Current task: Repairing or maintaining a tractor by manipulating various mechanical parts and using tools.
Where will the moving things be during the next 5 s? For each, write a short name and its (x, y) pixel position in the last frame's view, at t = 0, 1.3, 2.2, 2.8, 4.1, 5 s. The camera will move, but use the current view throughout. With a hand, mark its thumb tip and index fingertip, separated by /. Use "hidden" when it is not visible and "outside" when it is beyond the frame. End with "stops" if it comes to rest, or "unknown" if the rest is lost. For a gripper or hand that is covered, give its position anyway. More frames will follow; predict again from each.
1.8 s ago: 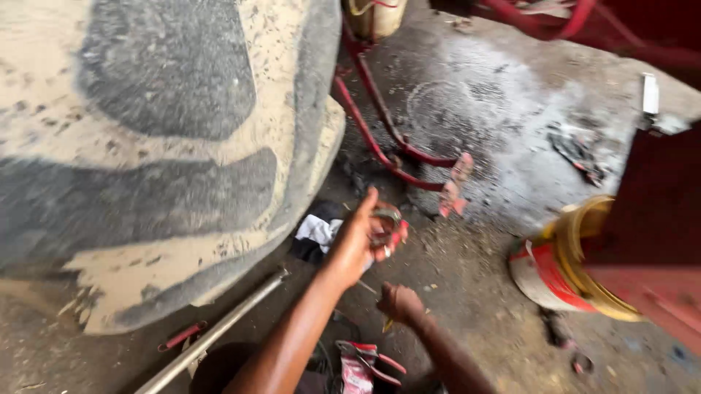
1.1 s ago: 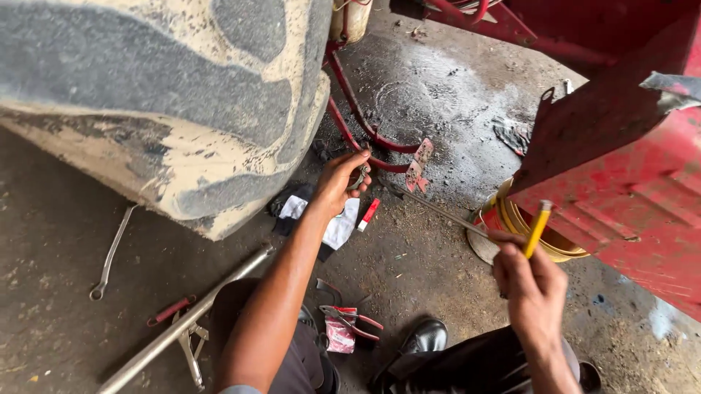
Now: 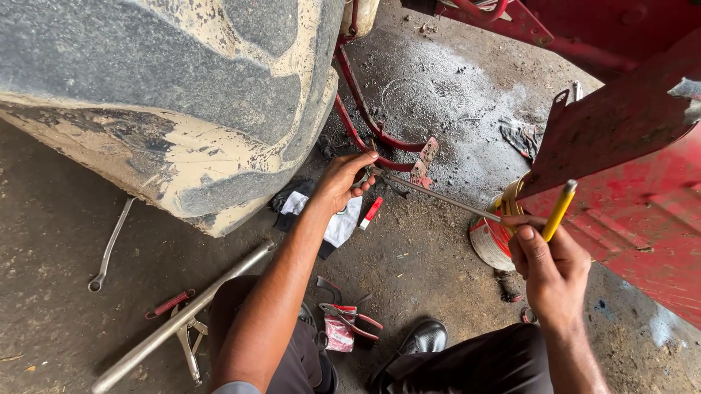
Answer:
metal hose clamp: (365, 174) (379, 210) (357, 166) (350, 167) (339, 169) (343, 181)
yellow T-handle socket wrench: (466, 207) (472, 185) (459, 207) (451, 195) (432, 199) (440, 208)
left hand: (376, 155)/(378, 160) (395, 197)/(384, 214) (363, 142)/(365, 162) (354, 142)/(359, 159) (341, 138)/(344, 162) (347, 150)/(351, 176)
right hand: (525, 229)/(511, 221) (561, 145)/(532, 105) (506, 241)/(503, 218) (501, 210)/(507, 204) (486, 210)/(475, 232) (495, 225)/(496, 207)

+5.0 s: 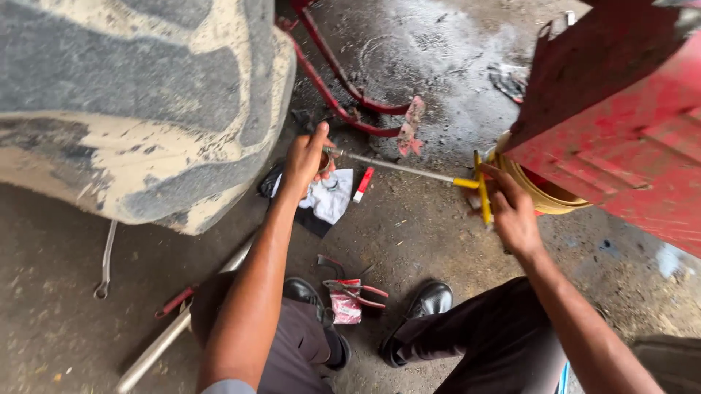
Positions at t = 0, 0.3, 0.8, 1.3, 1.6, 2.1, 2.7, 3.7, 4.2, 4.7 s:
metal hose clamp: (325, 158) (322, 161) (322, 159) (324, 160) (326, 154) (337, 153) (343, 145) (350, 148) (355, 140) (352, 134)
yellow T-handle socket wrench: (422, 173) (412, 185) (416, 175) (422, 172) (415, 183) (411, 182) (337, 200) stops
red-handled pliers: (356, 292) (356, 292) (356, 292) (356, 292) (356, 292) (356, 292) (356, 292) (355, 257) (382, 198) (377, 195)
left hand: (323, 124)/(333, 151) (322, 129)/(336, 153) (331, 132)/(331, 154) (336, 137)/(336, 153) (328, 123)/(336, 149) (340, 134)/(339, 152) (344, 129)/(349, 138) (353, 132)/(358, 138) (346, 125)/(354, 129) (350, 133)/(356, 128)
right hand: (487, 182)/(487, 163) (482, 184)/(472, 212) (473, 199)/(487, 168) (491, 178)/(493, 160) (477, 191)/(474, 213) (462, 196)/(451, 207) (371, 233)/(368, 237) (361, 268)/(365, 256) (384, 183)/(374, 190) (368, 221)/(357, 199)

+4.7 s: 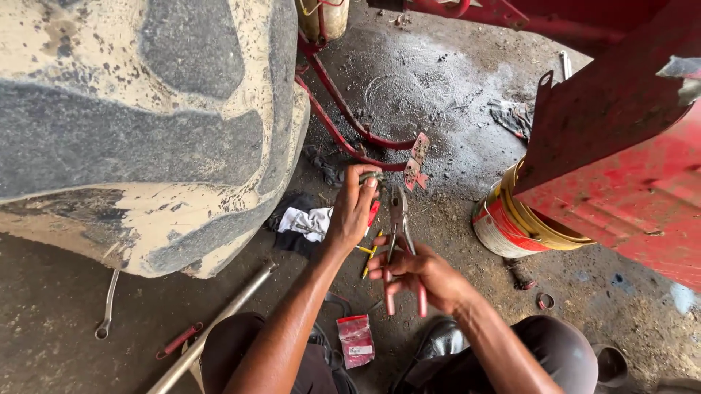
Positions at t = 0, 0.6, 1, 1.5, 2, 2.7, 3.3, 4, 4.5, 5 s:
metal hose clamp: (371, 178) (380, 180) (388, 193) (391, 192) (392, 191) (387, 185) (389, 175) (383, 172) (383, 173) (382, 180)
red-handled pliers: (401, 243) (411, 235) (428, 242) (432, 237) (429, 226) (422, 224) (427, 226) (415, 225) (413, 236) (410, 241)
left hand: (370, 178)/(374, 172) (379, 181)/(384, 173) (383, 193)/(393, 198) (384, 198)/(399, 197) (383, 195)/(392, 198) (383, 187)/(387, 192) (375, 175)/(386, 178) (369, 171)/(382, 172) (366, 171)/(381, 171) (369, 175)/(375, 183)
right hand: (390, 266)/(377, 241) (399, 251)/(390, 239) (419, 259)/(411, 253) (425, 255)/(416, 249) (431, 241)/(432, 241) (420, 234)/(425, 227) (413, 242)/(411, 239) (399, 238)/(400, 234) (402, 245)/(395, 240) (399, 254)/(395, 246)

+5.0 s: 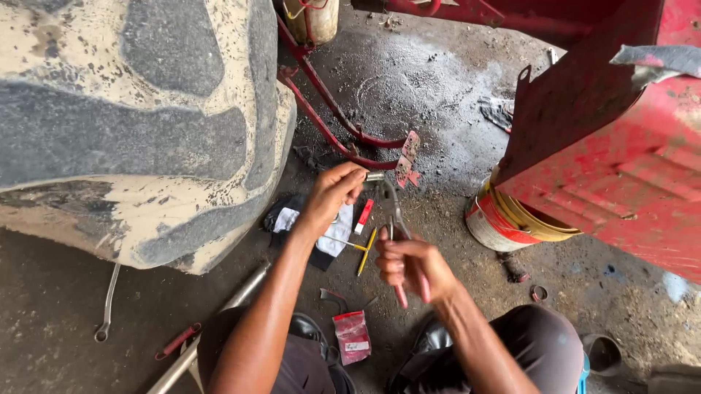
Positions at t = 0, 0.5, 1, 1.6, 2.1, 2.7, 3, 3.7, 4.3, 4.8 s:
metal hose clamp: (372, 177) (374, 181) (377, 179) (370, 172) (372, 192) (376, 205) (368, 205) (364, 209) (364, 208) (368, 215)
red-handled pliers: (399, 234) (396, 229) (392, 237) (405, 248) (413, 256) (400, 245) (394, 250) (388, 253) (388, 254) (393, 258)
left hand: (360, 173)/(366, 181) (367, 178)/(371, 184) (365, 174)/(372, 178) (368, 177)/(372, 168) (363, 174)/(372, 187) (381, 189)/(398, 200) (370, 180)/(389, 202) (352, 178)/(380, 202) (351, 176)/(382, 203) (356, 183)/(386, 208)
right hand: (390, 248)/(386, 240) (383, 248)/(381, 243) (374, 248)/(374, 243) (405, 263)/(389, 245) (413, 285)/(396, 254) (395, 286)/(375, 245) (381, 272)/(375, 253) (377, 268)/(375, 263) (371, 272)/(367, 259) (380, 275)/(370, 260)

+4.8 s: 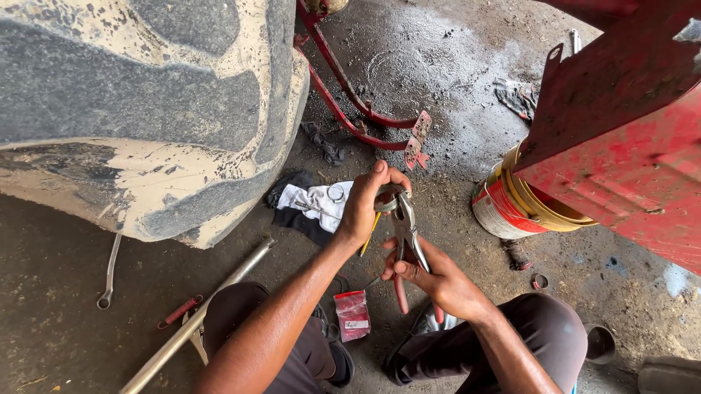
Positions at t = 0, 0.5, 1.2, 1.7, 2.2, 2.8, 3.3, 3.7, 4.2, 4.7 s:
metal hose clamp: (387, 199) (382, 196) (387, 194) (382, 195) (369, 172) (367, 160) (406, 187) (401, 193) (402, 189) (410, 201)
red-handled pliers: (410, 245) (409, 242) (406, 240) (408, 242) (373, 294) (351, 325) stops
left hand: (377, 163)/(405, 192) (369, 162)/(399, 188) (374, 161)/(404, 190) (366, 165)/(396, 186) (364, 161)/(370, 155) (353, 157)/(363, 146) (395, 183)/(407, 176) (394, 185)/(401, 169) (396, 183)/(396, 184) (408, 196)/(408, 205)
right hand: (397, 263)/(385, 246) (397, 253)/(387, 246) (391, 256)/(382, 239) (397, 257)/(390, 249) (368, 300)/(379, 298) (364, 265)/(365, 262) (387, 202)/(403, 166) (383, 210)/(408, 155) (390, 209)/(409, 164) (395, 220)/(398, 179)

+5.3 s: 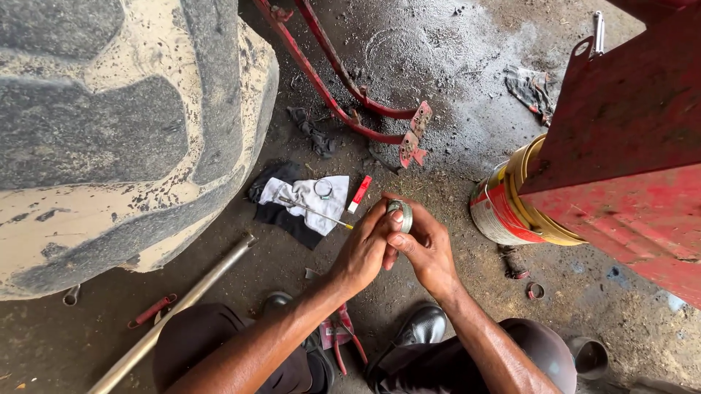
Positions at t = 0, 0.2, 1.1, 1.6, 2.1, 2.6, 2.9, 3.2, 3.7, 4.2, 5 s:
metal hose clamp: (400, 216) (399, 215) (409, 204) (400, 206) (371, 174) (362, 86) hidden hidden hidden hidden (359, 82)
left hand: (397, 211)/(406, 219) (396, 211)/(405, 220) (398, 218)/(402, 195) (403, 243)/(393, 178) (374, 192)/(369, 153) (363, 82)/(361, 63) (356, 28)/(353, 15) (359, 8)/(368, 1) outside/(381, 2) outside/(376, 7) (349, 77)/(358, 71)
right hand: (393, 240)/(388, 198) (391, 237)/(386, 200) (408, 198)/(407, 206) (414, 216)/(397, 223) (421, 205)/(402, 199) (419, 97)/(412, 88) (468, 49)/(467, 49) (484, 38)/(474, 35) (493, 28)/(491, 24) (492, 21)/(492, 13) (449, 72)/(454, 68)

